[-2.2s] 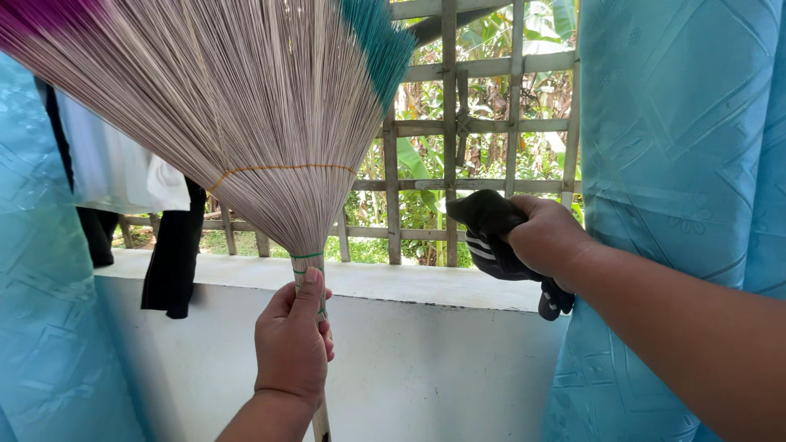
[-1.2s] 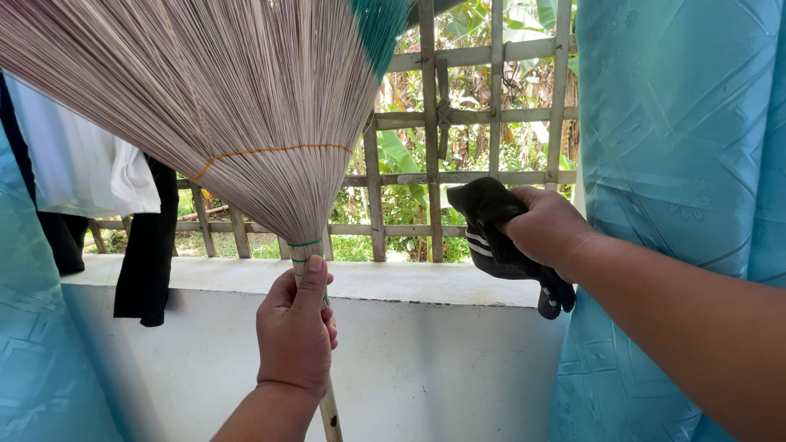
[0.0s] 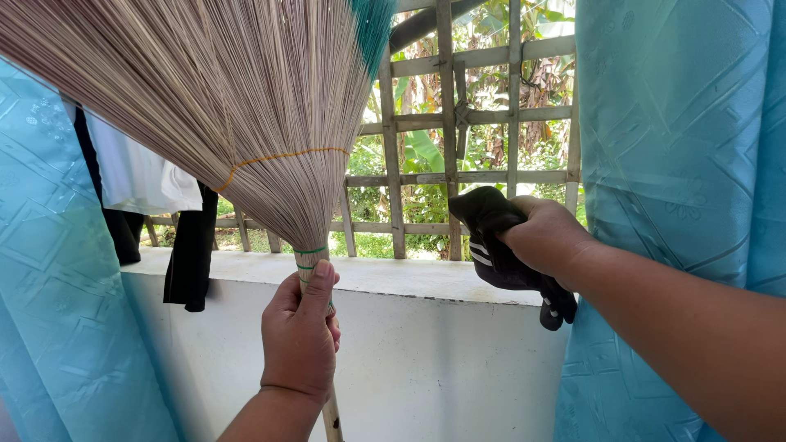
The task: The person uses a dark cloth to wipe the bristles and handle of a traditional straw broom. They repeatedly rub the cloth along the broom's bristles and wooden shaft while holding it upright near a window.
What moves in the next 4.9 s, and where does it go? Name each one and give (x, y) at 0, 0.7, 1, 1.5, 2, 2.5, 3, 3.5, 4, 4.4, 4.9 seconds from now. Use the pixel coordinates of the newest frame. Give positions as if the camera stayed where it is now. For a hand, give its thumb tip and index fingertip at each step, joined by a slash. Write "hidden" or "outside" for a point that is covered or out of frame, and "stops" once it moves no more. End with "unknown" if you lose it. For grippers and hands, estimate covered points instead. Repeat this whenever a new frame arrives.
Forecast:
straw broom with wooden handle: (297, 209) (286, 206) (272, 191) (258, 191) (253, 197) (236, 213) (168, 239) (110, 289) (10, 297) (65, 208) (200, 207)
dark cloth with white stripes: (499, 246) (492, 247) (498, 241) (501, 241) (500, 232) (523, 260) (456, 247) (403, 289) (380, 288) (320, 276) (284, 329)
left hand: (322, 265)/(338, 284) (312, 262)/(318, 284) (300, 251)/(312, 277) (290, 247)/(303, 274) (289, 250)/(300, 275) (278, 264)/(291, 289) (218, 295)/(235, 319) (179, 344)/(199, 361) (105, 349)/(130, 369) (131, 268)/(158, 290) (225, 271)/(263, 270)
right hand: (501, 235)/(493, 214) (490, 234)/(487, 215) (492, 219)/(491, 207) (492, 216)/(494, 205) (497, 211)/(495, 194) (531, 261)/(524, 250) (472, 230)/(452, 216) (410, 267)/(393, 251) (386, 285)/(377, 272) (311, 247)/(307, 235) (236, 250)/(227, 268)

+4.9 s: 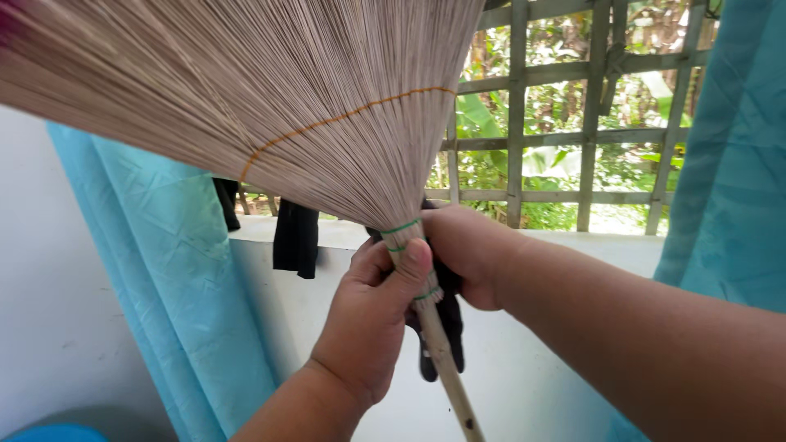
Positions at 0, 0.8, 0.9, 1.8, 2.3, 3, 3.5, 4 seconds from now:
straw broom with wooden handle: (378, 182) (367, 198) (377, 191) (545, 151) (456, 173) (337, 181) (93, 266) hidden
dark cloth with white stripes: (442, 301) (498, 288) (522, 307) outside outside outside outside outside
left hand: (413, 245)/(430, 244) (447, 240)/(458, 240) (466, 237)/(476, 235) (735, 264)/(658, 270) (654, 309)/(587, 316) outside outside outside
right hand: (394, 223)/(381, 240) (474, 219)/(434, 246) (511, 241)/(456, 235) outside/(653, 424) outside/(580, 353) outside/(274, 422) outside outside

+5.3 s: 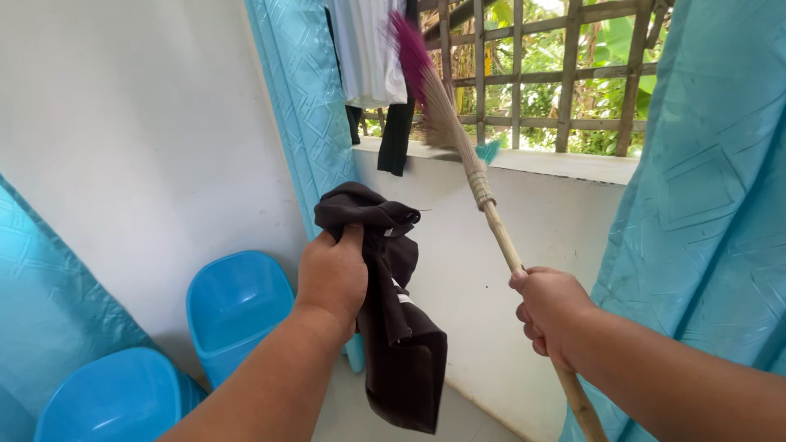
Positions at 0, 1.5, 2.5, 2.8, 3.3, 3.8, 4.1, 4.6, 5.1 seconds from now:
straw broom with wooden handle: (475, 176) (427, 153) (371, 155) (385, 142) (330, 120) (349, 153) (337, 157) (393, 135) (392, 134)
dark cloth with white stripes: (388, 295) (286, 304) (240, 298) (216, 302) (230, 307) (253, 288) (276, 267) (333, 232) (359, 219)
left hand: (355, 212)/(374, 225) (261, 238)/(283, 245) (219, 238)/(242, 244) (196, 245)/(220, 252) (209, 250)/(232, 259) (234, 236)/(254, 245) (253, 219)/(272, 229) (309, 187)/(321, 197) (337, 171)/(349, 185)
right hand: (515, 277)/(508, 288) (439, 227)/(427, 238) (381, 228)/(366, 233) (371, 234)/(358, 246) (357, 225)/(352, 242) (378, 227)/(377, 245) (378, 213)/(383, 230) (434, 178)/(437, 194) (438, 172)/(442, 186)

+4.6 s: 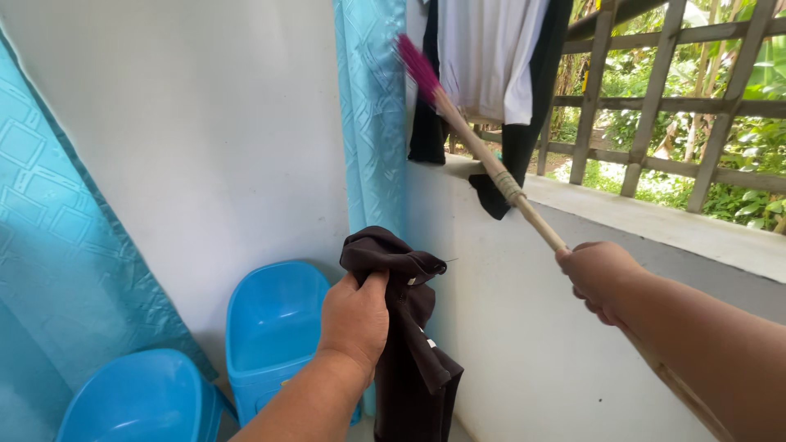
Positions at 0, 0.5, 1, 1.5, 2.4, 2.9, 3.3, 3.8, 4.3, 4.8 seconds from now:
straw broom with wooden handle: (505, 183) (505, 183) (497, 163) (465, 173) (506, 170) (516, 176) (527, 169) (521, 175) (498, 158) (663, 240)
dark cloth with white stripes: (408, 331) (448, 315) (453, 307) (449, 285) (450, 243) (456, 233) (448, 266) (428, 283) (385, 341) (382, 398)
left hand: (383, 262)/(398, 272) (427, 242)/(439, 258) (432, 243)/(442, 254) (431, 222)/(439, 240) (439, 172)/(437, 181) (458, 145)/(454, 157) (428, 178)/(431, 191) (408, 188)/(416, 200) (366, 239)/(384, 248) (372, 283)/(392, 289)
right hand: (559, 254)/(559, 276) (570, 247)/(570, 266) (573, 227)/(577, 232) (550, 237)/(550, 245) (569, 231)/(572, 251) (581, 233)/(593, 257) (600, 232)/(611, 258) (593, 245)/(599, 270) (585, 304)/(581, 321) (715, 430)/outside

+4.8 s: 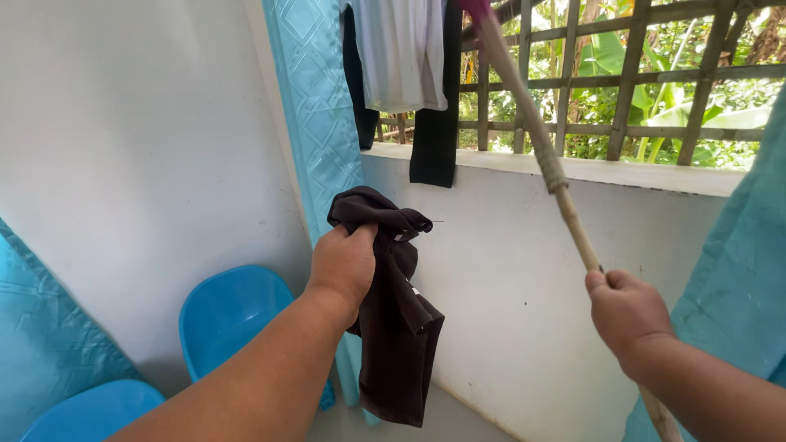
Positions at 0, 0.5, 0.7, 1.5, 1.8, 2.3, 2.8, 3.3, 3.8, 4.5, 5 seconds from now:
straw broom with wooden handle: (549, 166) (414, 195) (446, 144) (569, 142) (569, 142) (544, 151) (520, 152) (535, 155) (538, 161) (576, 101) (611, 67)
dark cloth with white stripes: (393, 302) (393, 310) (397, 311) (460, 294) (443, 301) (451, 298) (463, 293) (462, 291) (464, 292) (443, 300) (413, 289)
left hand: (373, 219)/(382, 227) (369, 225)/(378, 236) (369, 226)/(378, 234) (439, 216)/(441, 226) (417, 217)/(418, 228) (424, 221)/(424, 232) (437, 222)/(436, 233) (437, 222)/(437, 232) (441, 220)/(438, 231) (430, 230)/(436, 243) (398, 215)/(405, 229)
right hand: (592, 272)/(591, 291) (521, 280)/(526, 297) (546, 254)/(549, 265) (630, 258)/(626, 281) (620, 242)/(617, 265) (597, 235)/(597, 258) (579, 236)/(579, 259) (585, 241)/(585, 263) (594, 256)/(595, 278) (603, 220)/(596, 243) (616, 193)/(605, 206)

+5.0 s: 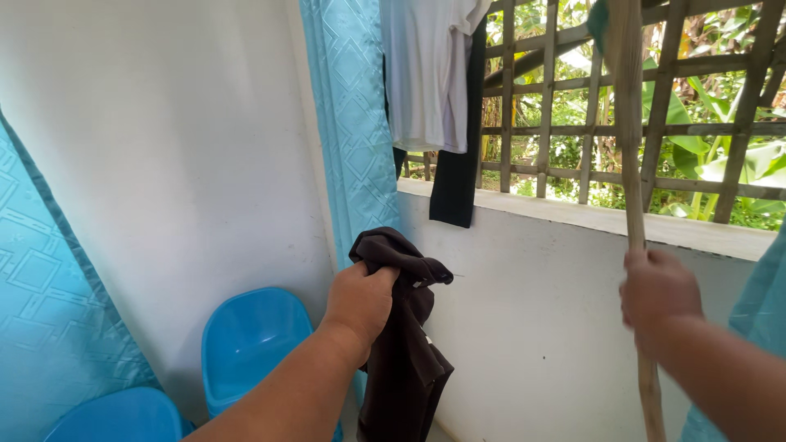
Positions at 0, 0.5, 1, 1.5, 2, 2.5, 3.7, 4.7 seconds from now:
straw broom with wooden handle: (629, 123) (591, 118) (641, 105) (577, 164) (588, 258) (586, 190) (690, 252) (445, 185)
dark cloth with white stripes: (405, 334) (399, 326) (392, 321) (395, 366) (407, 393) (563, 421) outside outside
left hand: (396, 258)/(405, 272) (393, 251)/(403, 264) (391, 246)/(399, 259) (397, 300)/(406, 314) (412, 327)/(418, 339) (553, 333)/(558, 338) (638, 362)/(613, 351) (464, 335)/(450, 323)
right hand: (634, 252)/(624, 264) (596, 252)/(585, 266) (625, 224)/(614, 253) (594, 316)/(585, 335) (614, 395)/(615, 420) (606, 386)/(597, 400) (674, 427)/(666, 429) outside

